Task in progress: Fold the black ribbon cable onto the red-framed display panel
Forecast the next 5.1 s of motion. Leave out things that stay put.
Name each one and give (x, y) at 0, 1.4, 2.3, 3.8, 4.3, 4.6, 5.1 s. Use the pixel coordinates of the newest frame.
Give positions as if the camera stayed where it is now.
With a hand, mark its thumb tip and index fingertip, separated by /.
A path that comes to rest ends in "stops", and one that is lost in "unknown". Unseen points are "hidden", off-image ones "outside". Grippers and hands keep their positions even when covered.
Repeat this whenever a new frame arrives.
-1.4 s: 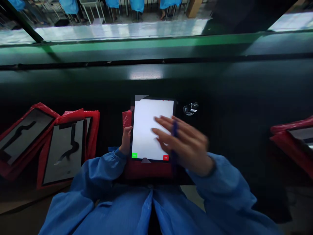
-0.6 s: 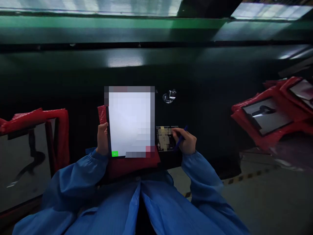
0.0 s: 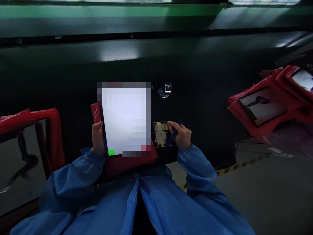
display panel with red foam sleeve: (126, 120) (125, 139) (136, 133) (136, 133) (136, 133) (136, 133) (122, 136)
blue pen: (175, 131) (161, 122) (249, 120) (146, 127) (143, 130) (154, 126) (165, 124)
orange flex cable: hidden (145, 128) (147, 133) hidden hidden hidden (151, 125)
left hand: (103, 120)/(107, 123) (130, 124)/(132, 108) (139, 130)/(137, 129) (132, 126)/(128, 125) unknown
right hand: (169, 125)/(166, 123) (149, 124)/(150, 114) (250, 115)/(255, 115) (133, 128)/(133, 125) (132, 132)/(132, 128) (143, 119)/(143, 121) (149, 119)/(150, 123)

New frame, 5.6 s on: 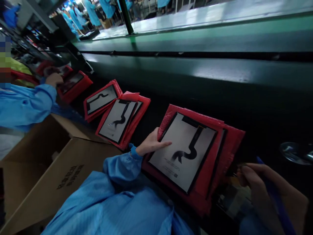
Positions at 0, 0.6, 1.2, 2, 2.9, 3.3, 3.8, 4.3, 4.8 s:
display panel with red foam sleeve: (182, 151) (121, 120) (123, 117) stops
blue pen: (274, 195) (277, 197) (225, 206) (230, 191) (257, 175) (259, 184) (242, 179) (249, 183) (247, 183)
black ribbon cable: hidden (181, 146) (185, 147) (186, 146) (181, 146) (185, 149) (191, 150) stops
orange flex cable: (236, 179) (232, 180) (195, 164) (197, 165) (234, 166) (222, 167) (219, 167) (216, 168) (216, 168)
left hand: (175, 139)/(169, 134) (110, 110)/(108, 110) (191, 144)/(198, 137) (189, 145)/(194, 138) (202, 138)/(209, 140) (211, 146)/(197, 149) (217, 153)/(204, 153) (212, 152)/(205, 154) (215, 158)/(207, 157)
right hand: (241, 165)/(240, 170) (241, 160)/(240, 163) (190, 165)/(194, 179) (211, 171)/(211, 171) (269, 162)/(237, 161) (222, 156)/(238, 160) (216, 153)/(229, 160) (211, 154)/(233, 162) (214, 154)/(231, 162)

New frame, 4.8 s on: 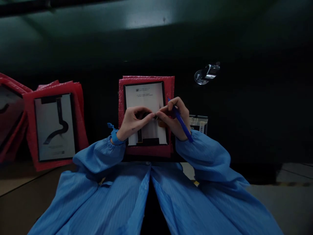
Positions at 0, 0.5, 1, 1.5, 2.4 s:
left hand: (159, 114)/(154, 116) (158, 115)/(155, 116) (150, 109)/(150, 120) (153, 116)/(153, 119) (154, 120)/(156, 122)
right hand: (155, 113)/(169, 110) (156, 115)/(169, 110) (155, 116)/(169, 110) (156, 117)/(170, 112) (155, 121)/(169, 116)

